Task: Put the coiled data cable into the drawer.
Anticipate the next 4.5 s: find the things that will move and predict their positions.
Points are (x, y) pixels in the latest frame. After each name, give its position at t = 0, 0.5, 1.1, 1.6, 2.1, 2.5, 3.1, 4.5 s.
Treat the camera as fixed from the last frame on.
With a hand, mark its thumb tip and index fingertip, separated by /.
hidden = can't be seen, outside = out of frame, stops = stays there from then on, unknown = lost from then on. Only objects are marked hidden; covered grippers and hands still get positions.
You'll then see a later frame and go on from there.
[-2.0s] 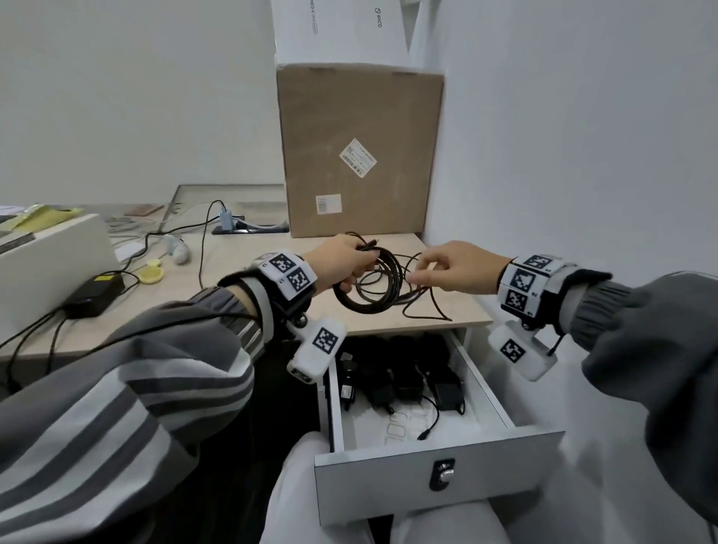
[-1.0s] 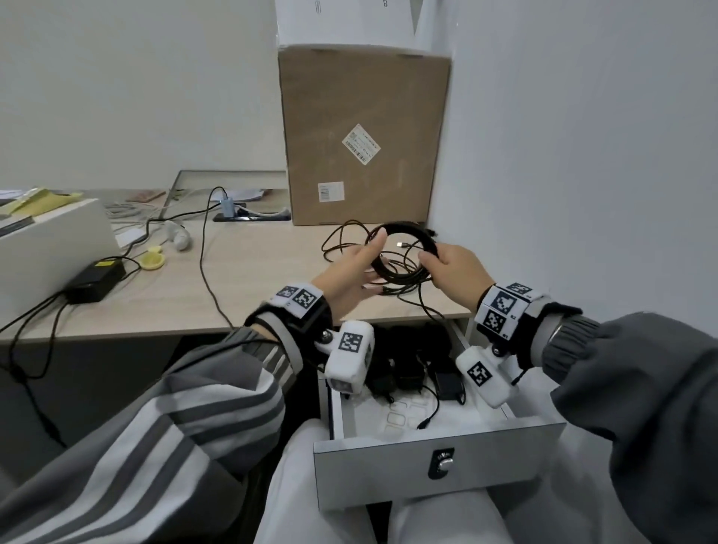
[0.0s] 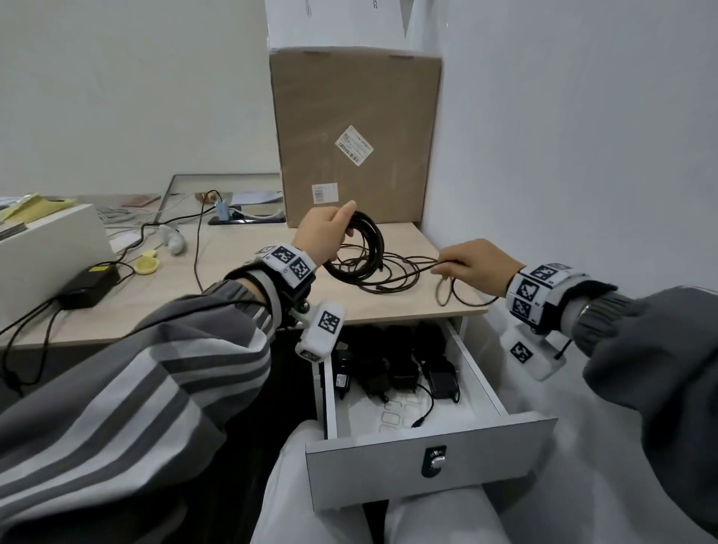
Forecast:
coiled black data cable: (355, 248) (362, 287) (379, 291) (418, 250) (388, 250) (337, 245) (340, 267) (453, 274)
left hand: (350, 202)/(350, 235) (387, 242)/(370, 271) (407, 249)/(386, 271) (363, 224)/(387, 256) (355, 219)/(367, 243) (316, 199)/(323, 228) (352, 227)/(331, 255) (440, 254)/(436, 268)
right hand: (431, 269)/(446, 278) (402, 282)/(396, 262) (390, 284)/(408, 289) (428, 250)/(430, 270) (408, 289)/(422, 305) (426, 300)/(446, 312) (411, 282)/(409, 293) (469, 270)/(463, 281)

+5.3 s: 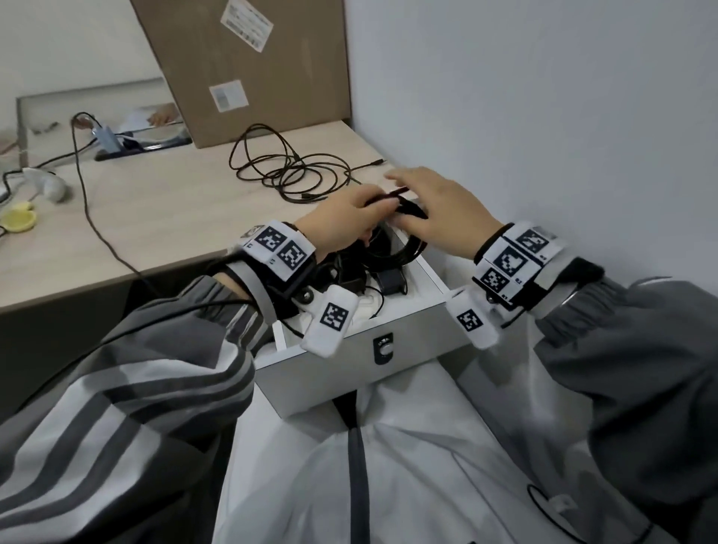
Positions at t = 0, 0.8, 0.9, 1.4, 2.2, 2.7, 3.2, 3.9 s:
coiled black data cable: (395, 231) (427, 186) (449, 178) (474, 173) (453, 180) (424, 178) (389, 205) (370, 211)
left hand: (394, 198)/(390, 215) (382, 231)/(379, 252) (357, 244)/(351, 260) (251, 204)/(264, 217) (179, 197)/(197, 208) (331, 160)/(336, 145) (352, 163)/(338, 194) (343, 154)/(359, 172)
right hand: (387, 212)/(385, 171) (449, 181)/(440, 196) (470, 179)/(462, 191) (486, 191)/(488, 191) (470, 195)/(474, 196) (445, 176)/(439, 188) (409, 184)/(411, 204) (386, 194)/(386, 217)

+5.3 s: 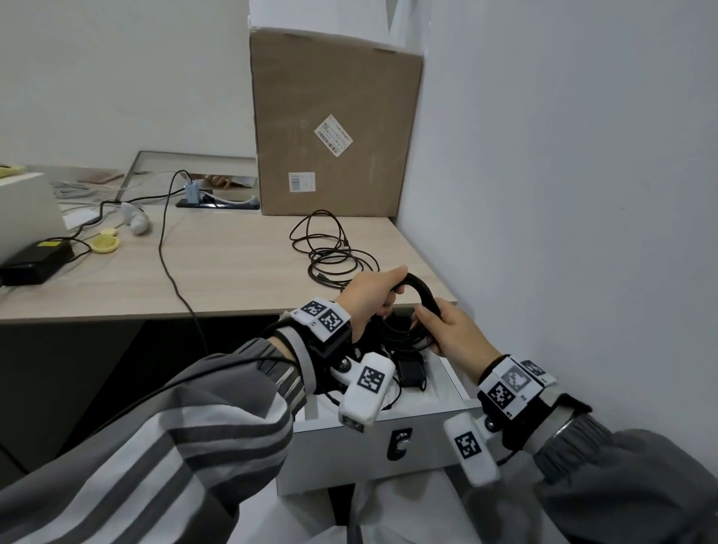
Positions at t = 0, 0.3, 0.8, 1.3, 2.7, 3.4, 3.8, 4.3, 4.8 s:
coiled black data cable: (407, 312) (407, 313) (405, 330) (410, 336) (408, 289) (404, 308) (411, 289) (444, 258) (472, 253)
left hand: (405, 266)/(401, 291) (410, 267)/(402, 293) (420, 284)/(405, 317) (413, 292)/(395, 320) (397, 270)/(400, 283) (407, 289)/(403, 299) (402, 277)/(382, 295) (353, 249)/(346, 271) (322, 288)/(308, 294)
right hand: (415, 305)/(413, 318) (416, 312)/(411, 317) (408, 314)/(397, 306) (411, 316)/(412, 319) (422, 282)/(418, 293) (410, 295)/(415, 285) (424, 271)/(432, 280) (463, 250)/(463, 266) (491, 253)/(487, 268)

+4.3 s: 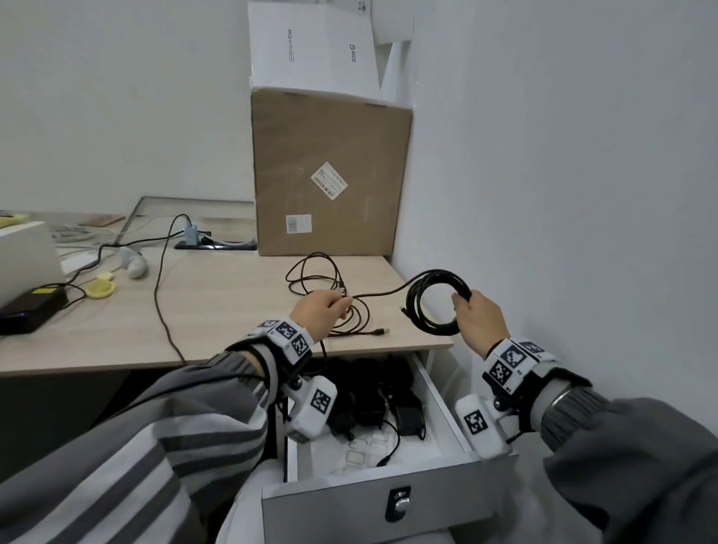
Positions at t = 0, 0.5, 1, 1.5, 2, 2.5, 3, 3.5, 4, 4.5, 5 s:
coiled black data cable: (438, 302) (465, 296) (455, 313) (429, 310) (422, 319) (411, 305) (394, 318) (381, 325) (378, 332) (378, 331) (378, 320)
left hand: (347, 294)/(340, 316) (316, 333)/(302, 339) (244, 317)/(237, 319) (359, 297)/(350, 246) (363, 286)/(357, 303) (413, 312)/(383, 329) (383, 310)/(385, 315) (381, 310)/(385, 314) (379, 318)/(377, 327) (377, 324)/(369, 326) (378, 297)/(369, 312)
right hand: (456, 294)/(457, 309) (484, 296)/(481, 311) (473, 315)/(470, 329) (448, 304)/(449, 319) (441, 309)/(444, 324) (429, 303)/(429, 320) (392, 331)/(391, 345) (394, 314)/(397, 322) (391, 333)/(404, 300) (389, 311)/(400, 315) (387, 316)/(389, 327)

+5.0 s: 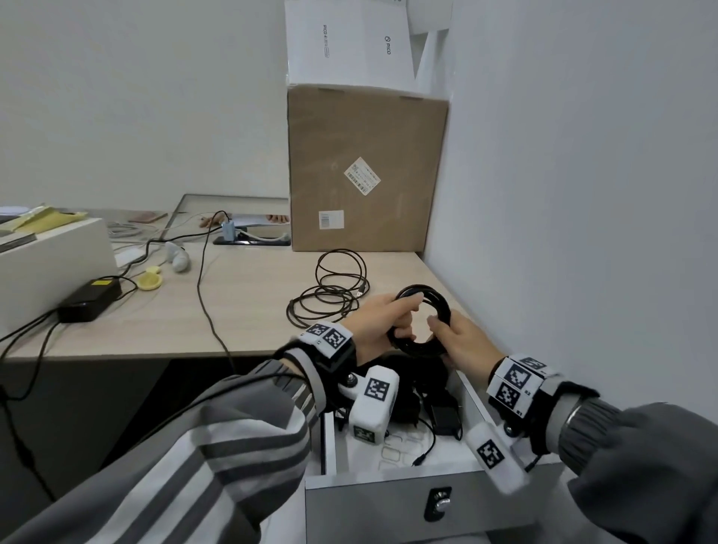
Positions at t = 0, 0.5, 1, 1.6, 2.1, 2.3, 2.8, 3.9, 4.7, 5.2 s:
coiled black data cable: (418, 320) (415, 342) (443, 314) (444, 289) (417, 298) (422, 315) (420, 315) (404, 324) (434, 287) (424, 296)
left hand: (420, 296)/(411, 311) (437, 307)/(415, 331) (400, 313)/(394, 335) (431, 299)/(395, 329) (409, 288)/(410, 298) (417, 300)/(416, 307) (419, 313)/(416, 317) (415, 316)/(408, 318) (415, 294)/(422, 288) (412, 284)/(409, 288)
right hand: (427, 315)/(429, 327) (420, 327)/(422, 323) (459, 307)/(464, 319) (459, 291)/(452, 304) (416, 314)/(411, 322) (425, 323)/(431, 300) (430, 298)/(427, 310) (420, 315)/(430, 313) (453, 283)/(458, 303) (426, 304)/(427, 321)

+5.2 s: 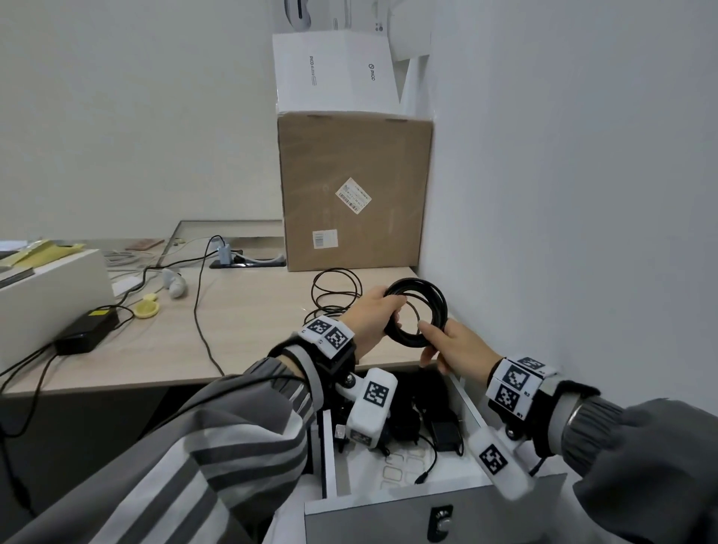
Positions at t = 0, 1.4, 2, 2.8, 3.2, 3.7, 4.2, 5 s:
coiled black data cable: (415, 312) (435, 285) (422, 289) (394, 320) (392, 335) (371, 285) (344, 305) (371, 359)
left hand: (403, 301)/(399, 304) (406, 290)/(386, 287) (409, 283)/(413, 289) (406, 283)/(401, 301) (420, 298)/(402, 321) (358, 247)/(358, 272) (339, 262)/(335, 285) (377, 318)/(366, 339)
right hand: (417, 319)/(420, 336) (447, 292)/(445, 299) (428, 301)/(422, 308) (391, 322)/(402, 314) (398, 335)/(396, 323) (389, 350)/(391, 317) (404, 337)/(407, 349) (387, 331)/(378, 328)

